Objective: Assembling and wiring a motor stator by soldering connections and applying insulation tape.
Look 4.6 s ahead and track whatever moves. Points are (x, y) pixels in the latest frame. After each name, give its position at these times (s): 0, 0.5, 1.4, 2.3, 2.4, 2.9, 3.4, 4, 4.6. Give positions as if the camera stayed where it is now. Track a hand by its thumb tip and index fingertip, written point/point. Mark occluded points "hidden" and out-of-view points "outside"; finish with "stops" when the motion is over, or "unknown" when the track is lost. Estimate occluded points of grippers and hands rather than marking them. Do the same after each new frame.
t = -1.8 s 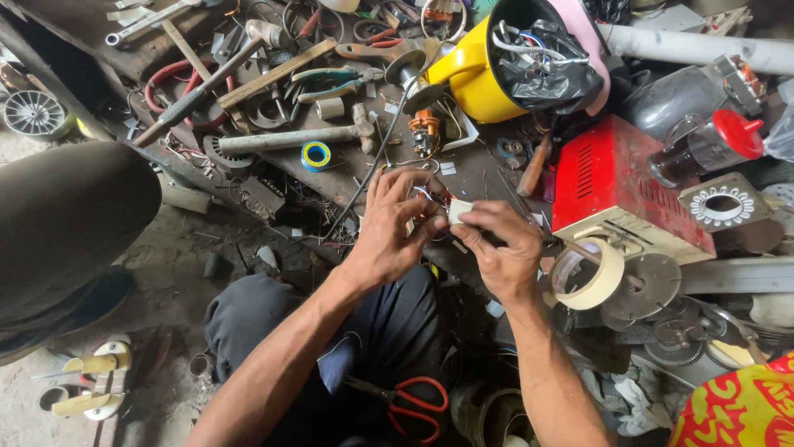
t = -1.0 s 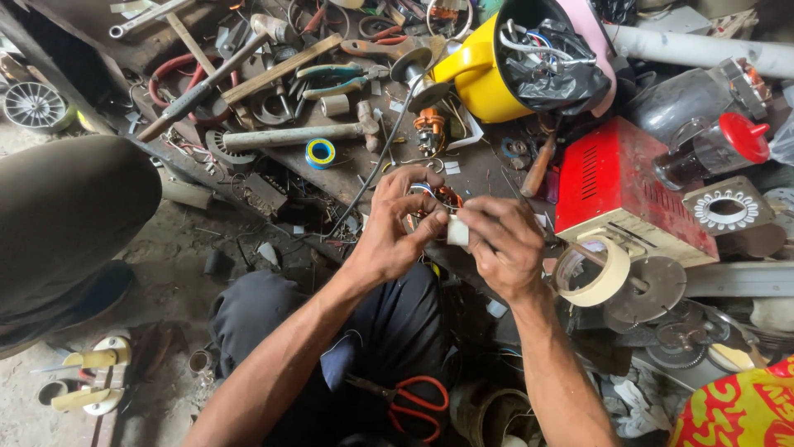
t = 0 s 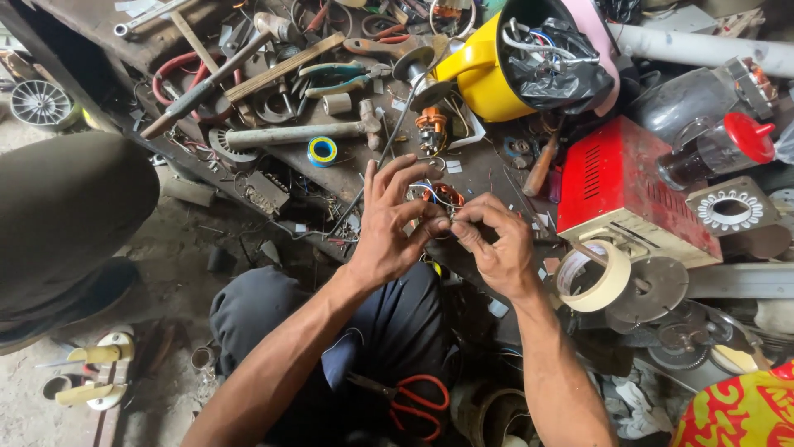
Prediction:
red-handled scissors: (404, 400) (404, 400) (404, 400) (410, 397) (407, 392) (511, 415) (584, 363) (433, 404) (409, 403)
roll of cream masking tape: (593, 274) (593, 274) (593, 274) (593, 274) (593, 274) (566, 271) (571, 282) (589, 280) (589, 280)
small piece of masking tape: (454, 221) (460, 220) (474, 210) stops
small piece of masking tape: hidden hidden hidden hidden hidden hidden (540, 317) (480, 303) (502, 252)
left hand: (450, 220)/(442, 223) (449, 219)/(444, 226) (443, 226)/(441, 224) (407, 183)/(416, 160) (451, 226)/(456, 211) (533, 297)/(528, 302) (534, 325)/(525, 328) (469, 301)/(468, 318) (424, 230)/(426, 228)
right hand: (456, 219)/(454, 218) (458, 225)/(466, 217) (446, 235)/(445, 233) (421, 418)/(420, 391) (426, 415)/(424, 389) (496, 426)/(502, 410) (574, 371)/(575, 369) (448, 410)/(449, 391) (513, 255)/(503, 242)

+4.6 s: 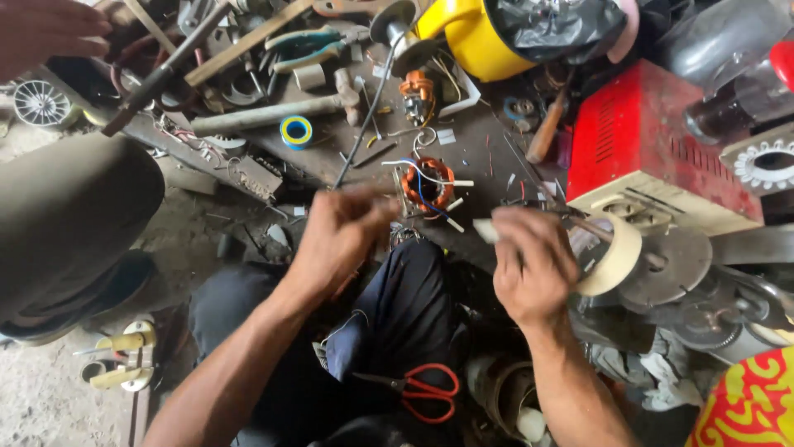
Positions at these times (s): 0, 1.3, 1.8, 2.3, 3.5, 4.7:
small piece of masking tape: (485, 230) (449, 125) (463, 127) (460, 130) (436, 142) (429, 139)
left hand: (400, 209)/(406, 205) (429, 151)/(432, 144) (434, 148)/(437, 145) (432, 148)/(437, 133) (428, 152)/(427, 151) (425, 151)/(425, 154)
right hand: (496, 232)/(488, 217) (447, 133)/(446, 127) (460, 133)/(459, 132) (458, 139)/(457, 141) (438, 151)/(456, 141) (432, 145)/(432, 138)

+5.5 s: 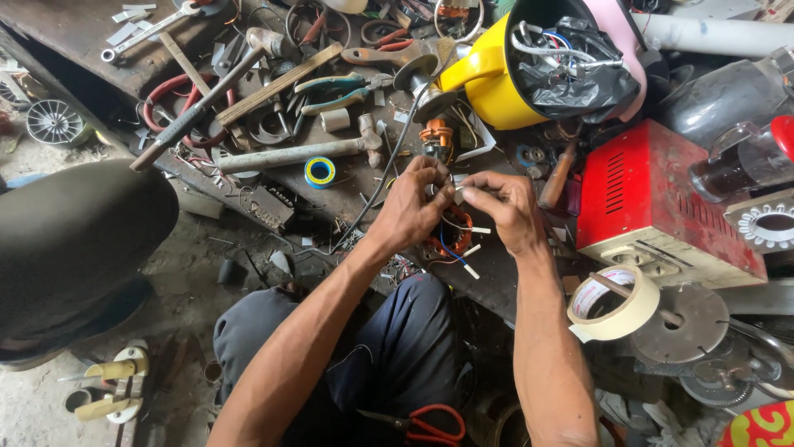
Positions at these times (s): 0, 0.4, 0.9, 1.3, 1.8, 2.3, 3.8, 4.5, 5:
small piece of masking tape: (459, 194) (460, 196) (460, 198) (462, 192) (457, 189) (453, 193) (458, 197) (415, 209) (415, 209)
left hand: (452, 193)/(448, 197) (453, 193)/(451, 200) (453, 197)/(451, 206) (456, 203)/(455, 200) (445, 185)/(449, 171) (451, 199)/(453, 191) (457, 206)/(451, 191) (436, 298)/(413, 229) (426, 307)/(419, 252)
right hand: (462, 188)/(459, 188) (468, 186)/(462, 190) (455, 200)/(457, 192) (456, 195)/(476, 190) (461, 194)/(458, 189) (456, 197)/(462, 193) (478, 189)/(468, 189) (478, 260)/(500, 204) (467, 355)/(476, 323)

